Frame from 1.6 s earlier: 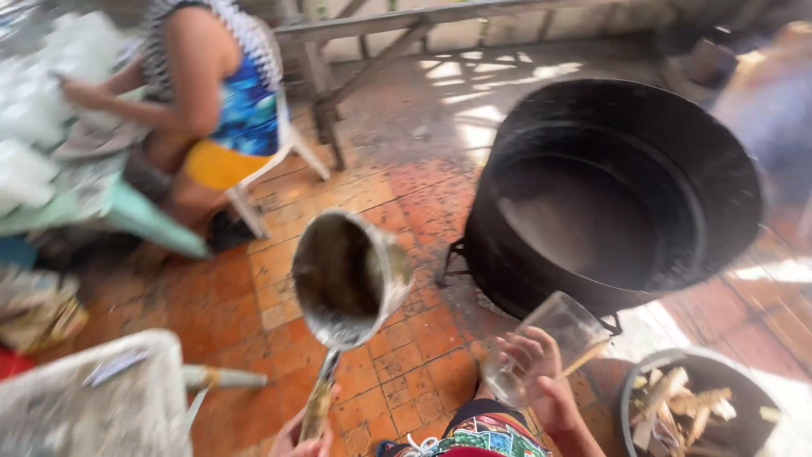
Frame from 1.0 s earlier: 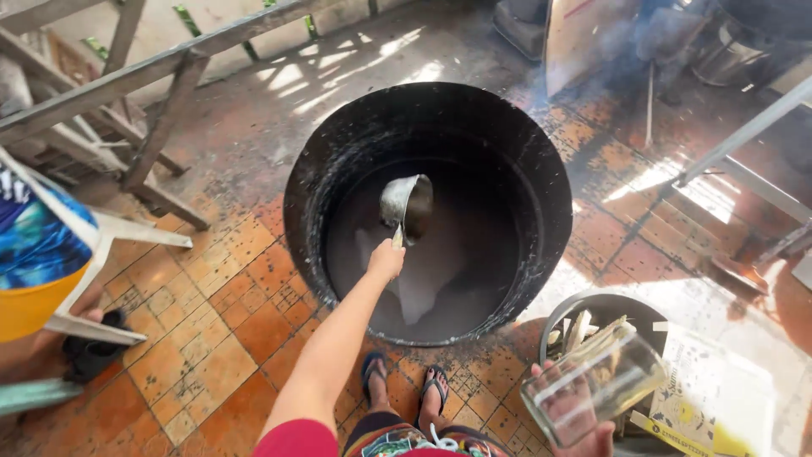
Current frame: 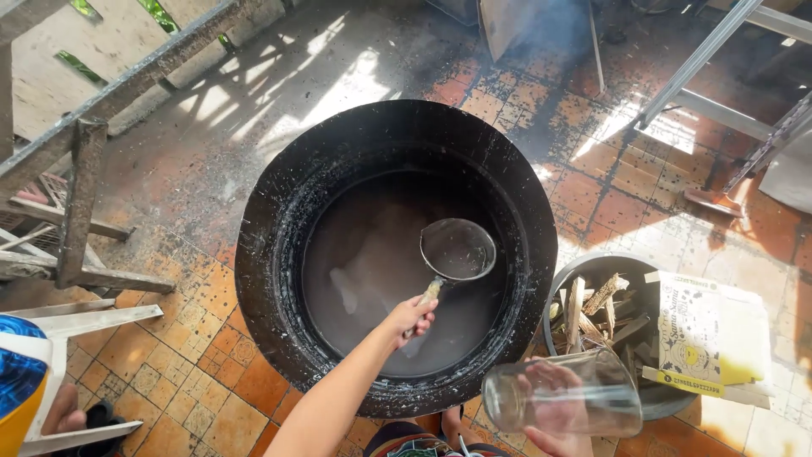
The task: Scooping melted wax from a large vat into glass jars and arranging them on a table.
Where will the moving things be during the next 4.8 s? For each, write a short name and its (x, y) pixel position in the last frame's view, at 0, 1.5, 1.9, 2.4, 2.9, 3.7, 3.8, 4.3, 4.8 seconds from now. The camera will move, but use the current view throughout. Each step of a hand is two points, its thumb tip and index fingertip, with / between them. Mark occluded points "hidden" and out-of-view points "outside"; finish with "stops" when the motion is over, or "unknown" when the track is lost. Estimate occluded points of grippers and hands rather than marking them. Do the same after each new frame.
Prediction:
metal saucepan ladle: (457, 251) (296, 285) (285, 286) (266, 285) (255, 282) (238, 287) (235, 289) (237, 294) (236, 297)
glass candle jar: (562, 396) (414, 290) (405, 295) (399, 296) (399, 299) (395, 305) (395, 305) (390, 307) (385, 307)
left hand: (436, 302)/(435, 301) outside/(240, 407) outside/(230, 414) outside/(207, 419) outside/(197, 422) outside/(184, 439) outside/(184, 441) outside/(181, 448) outside/(178, 455)
right hand: (528, 433)/(551, 367) (395, 324)/(421, 270) (386, 329)/(410, 277) (381, 335)/(405, 278) (379, 339)/(402, 279) (376, 348)/(396, 288) (375, 349)/(396, 288) (371, 354)/(392, 287) (367, 356)/(387, 283)

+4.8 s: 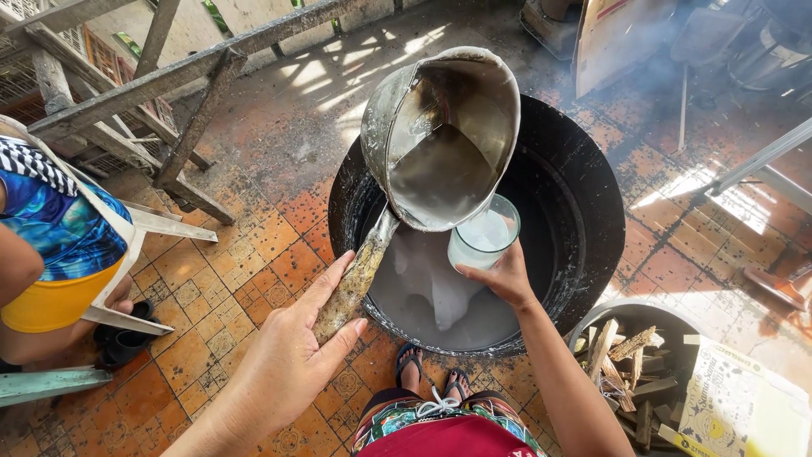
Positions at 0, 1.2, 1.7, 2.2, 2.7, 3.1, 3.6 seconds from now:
metal saucepan ladle: (439, 142) (442, 139) (414, 181) (398, 234) (431, 109) (439, 251) (125, 447)
glass candle jar: (485, 232) (490, 241) (527, 272) (571, 325) (558, 345) (502, 380) outside
left hand: (360, 327)/(353, 253) (354, 324)/(354, 261) (372, 273)/(366, 253) (372, 312)/(379, 265) (383, 267)/(371, 231) (402, 337)/(403, 298) outside
right hand: (460, 267)/(489, 216) (463, 271)/(490, 218) (495, 311)/(529, 262) (538, 355)/(566, 305) (531, 378)/(556, 322) (483, 410)/(495, 337) outside/(333, 425)

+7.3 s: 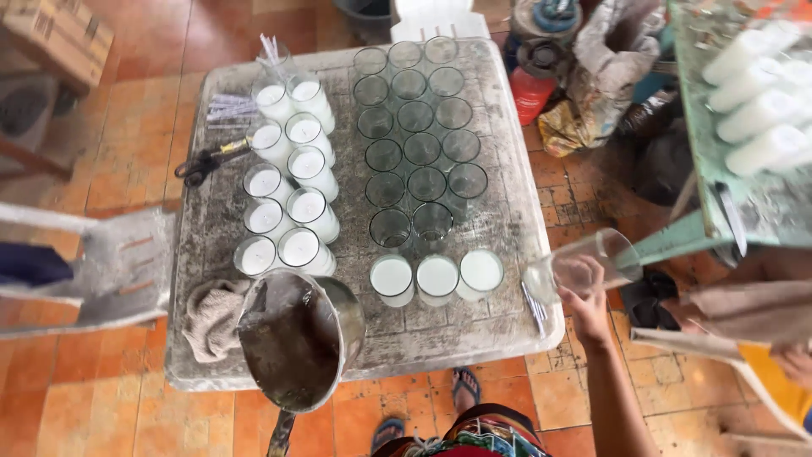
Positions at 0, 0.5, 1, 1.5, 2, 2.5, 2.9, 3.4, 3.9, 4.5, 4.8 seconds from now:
metal saucepan ladle: hidden (390, 392) outside outside outside outside hidden hidden hidden hidden hidden
glass candle jar: (582, 268) outside outside hidden outside hidden hidden hidden outside outside outside
right hand: (559, 286)/(583, 258) outside outside unknown

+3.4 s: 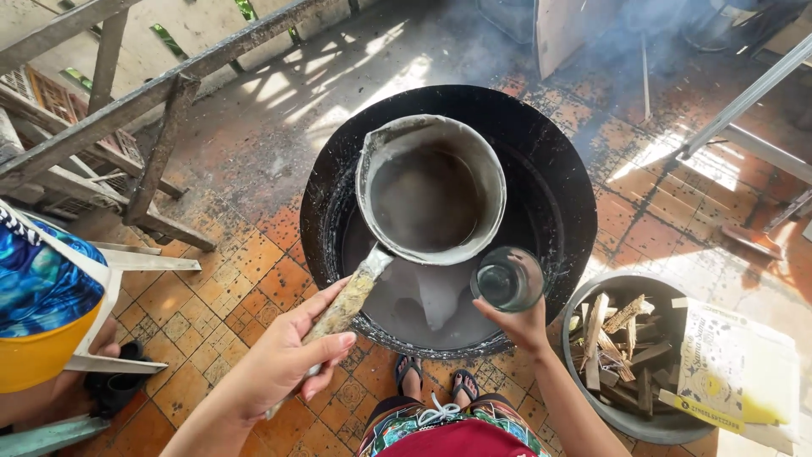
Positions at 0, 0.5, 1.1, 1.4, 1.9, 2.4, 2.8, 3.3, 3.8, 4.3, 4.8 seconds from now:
metal saucepan ladle: (429, 192) (423, 203) (421, 197) (419, 188) (421, 181) (430, 178) (445, 181) (479, 184) (476, 182) (439, 200) (469, 227)
glass candle jar: (507, 279) (486, 268) (480, 263) (478, 261) (480, 260) (480, 257) (482, 256) (485, 256) (499, 263) (582, 309) (590, 318)
left hand: (352, 339)/(354, 279) (338, 369)/(339, 295) (339, 370)/(337, 291) (338, 366)/(334, 285) (339, 366)/(335, 280) (341, 369)/(338, 278) (354, 375)/(348, 287) (363, 382)/(369, 313) (370, 367)/(366, 278) (422, 248)/(419, 228) (439, 258)/(435, 247)
right hand: (477, 301)/(509, 256) (458, 295)/(484, 250) (455, 293)/(481, 247) (455, 293)/(482, 248) (457, 293)/(487, 245) (456, 291)/(486, 244) (458, 291)/(487, 242) (460, 289)/(492, 237) (469, 287)/(498, 238) (539, 321)/(584, 290) (545, 328)/(595, 298)

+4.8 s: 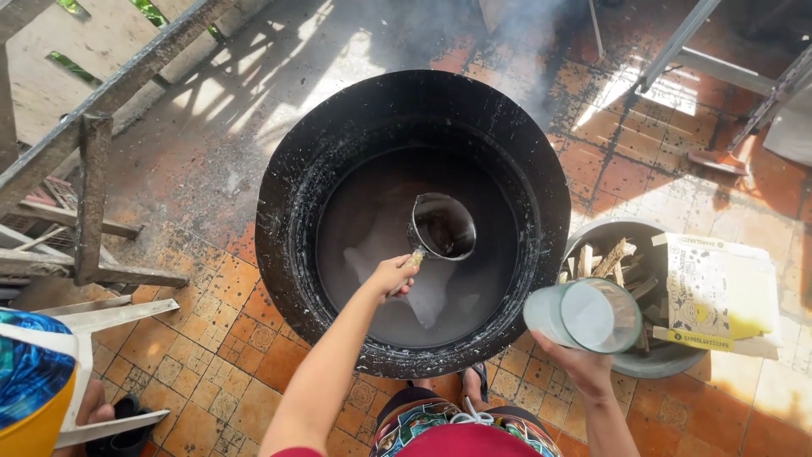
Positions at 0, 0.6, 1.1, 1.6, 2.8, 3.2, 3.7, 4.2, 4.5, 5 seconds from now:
metal saucepan ladle: (441, 228) (410, 196) (411, 209) (441, 237) (298, 188) (297, 195) (304, 199) (318, 201) (344, 207) (367, 223)
glass candle jar: (582, 315) (524, 290) (588, 337) (592, 332) (417, 266) (413, 270) (418, 273) (429, 276) (443, 278) (528, 316)
left hand: (417, 270)/(411, 255) (354, 312)/(346, 271) (399, 266)/(396, 240) (425, 282)/(415, 262) (292, 451)/(254, 369) outside/(253, 391) outside/(256, 408) outside/(273, 386) outside/(296, 368) (357, 312)/(344, 284)
right hand: (538, 334)/(584, 292) (492, 325)/(526, 273) (541, 360)/(578, 313) (547, 353)/(594, 313) (398, 311)/(417, 245) (393, 315)/(409, 247) (398, 318)/(411, 251) (407, 321)/(418, 257) (424, 322)/(437, 260) (501, 357)/(529, 296)

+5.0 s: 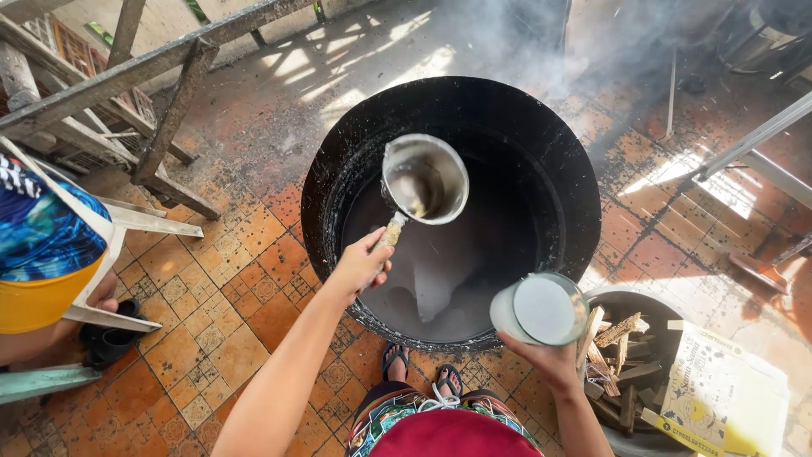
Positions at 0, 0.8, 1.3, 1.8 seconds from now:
metal saucepan ladle: (424, 180) (401, 189) (391, 240) (392, 234)
glass candle jar: (539, 310) (583, 353) (581, 353) (571, 356)
left hand: (390, 252)/(384, 229) (377, 287)/(373, 253) (384, 286)/(376, 269) (380, 283)/(381, 278)
right hand: (503, 337)/(545, 294) (543, 378)/(578, 332) (544, 390)/(572, 345) (535, 388)/(562, 336)

